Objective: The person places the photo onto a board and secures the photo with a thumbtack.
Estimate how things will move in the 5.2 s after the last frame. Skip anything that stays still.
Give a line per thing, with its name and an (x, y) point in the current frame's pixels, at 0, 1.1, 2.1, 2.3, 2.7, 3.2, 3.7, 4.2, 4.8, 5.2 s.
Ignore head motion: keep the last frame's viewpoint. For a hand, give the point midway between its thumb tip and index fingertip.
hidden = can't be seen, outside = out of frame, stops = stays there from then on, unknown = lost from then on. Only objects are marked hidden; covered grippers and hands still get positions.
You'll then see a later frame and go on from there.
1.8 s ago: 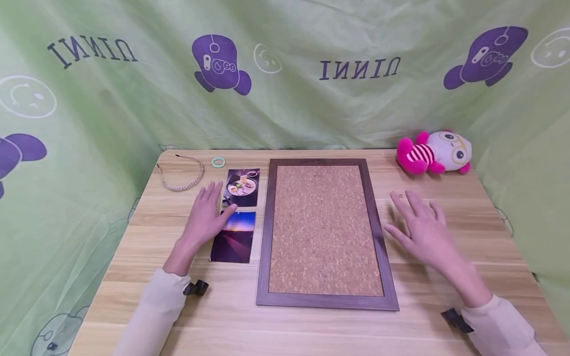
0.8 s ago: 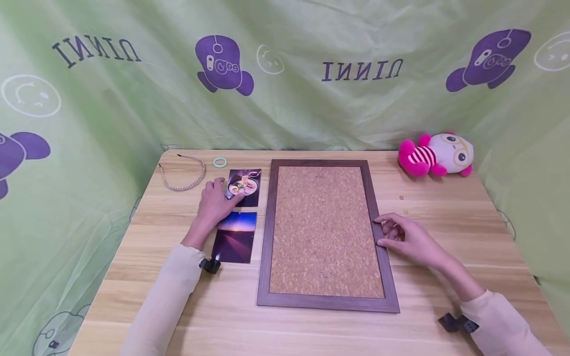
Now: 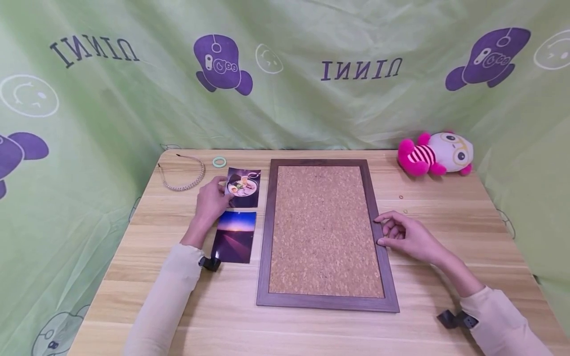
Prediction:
ramen bowl photo: (243, 187) (240, 175) (293, 192) (302, 196) (314, 198) stops
left hand: (228, 186) (223, 178) (275, 191) (285, 195) (298, 196) (302, 205) stops

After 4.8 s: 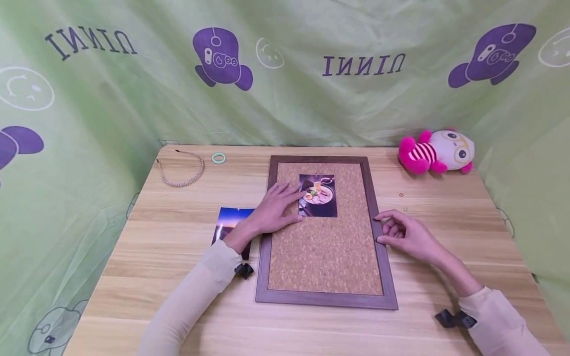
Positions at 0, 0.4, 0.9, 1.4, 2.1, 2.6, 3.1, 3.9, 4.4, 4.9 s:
green thumbtack: (405, 209) (405, 209) (405, 209) (405, 209) (404, 209) (394, 201) (362, 189) (323, 178) (316, 177) (316, 175)
right hand: (378, 232) (378, 232) (388, 221) (410, 209) (408, 209) (397, 203) (365, 192) (327, 177) (317, 174) (318, 174)

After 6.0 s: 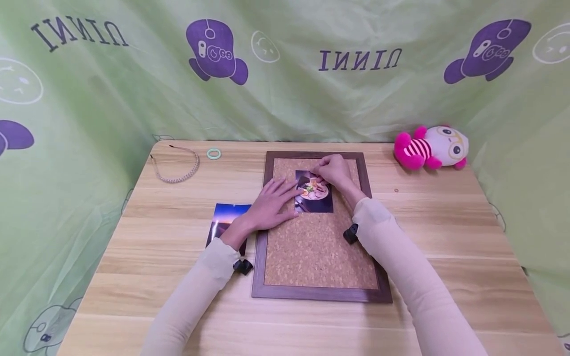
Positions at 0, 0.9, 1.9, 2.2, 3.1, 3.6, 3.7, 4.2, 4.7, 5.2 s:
left hand: (301, 202) (301, 202) (300, 202) (300, 201) (288, 203) (259, 209) (253, 212) (227, 219) (220, 219) (218, 222)
right hand: (315, 171) (315, 172) (316, 172) (319, 173) (338, 182) (360, 203) (364, 209) (376, 234) (380, 245) (380, 245)

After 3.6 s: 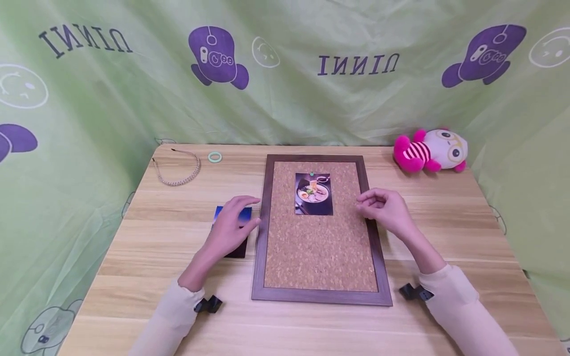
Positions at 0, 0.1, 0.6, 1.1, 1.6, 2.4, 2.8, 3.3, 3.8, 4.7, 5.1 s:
sunset photo: (231, 230) (231, 230) (231, 230) (230, 231) (230, 233) (226, 234) (220, 228) (238, 220) (271, 227) (307, 243) (314, 247)
left hand: (259, 211) (253, 214) (227, 221) (221, 221) (218, 224) (204, 219) (198, 213) (215, 205) (250, 209) (289, 226) (297, 228)
right hand: (359, 205) (364, 211) (376, 236) (379, 247) stops

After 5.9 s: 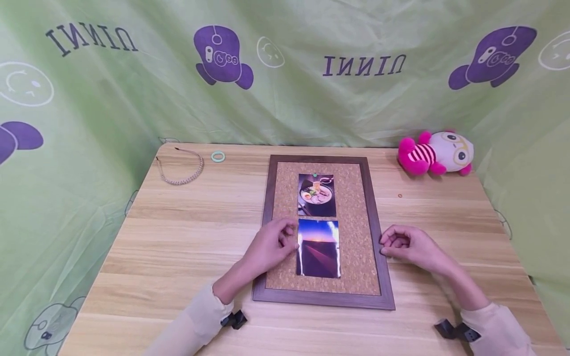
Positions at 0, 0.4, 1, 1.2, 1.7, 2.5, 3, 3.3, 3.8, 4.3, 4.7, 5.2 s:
orange thumbtack: (400, 196) (400, 196) (400, 196) (399, 197) (398, 197) (383, 200) (366, 203) (354, 204) (333, 211) (320, 216) stops
left hand: (298, 237) (303, 249) stops
right hand: (384, 250) (394, 227) (403, 199) (403, 197) (402, 198) (388, 202) (369, 206) (357, 206) (336, 213) (323, 216) (318, 218) (318, 221)

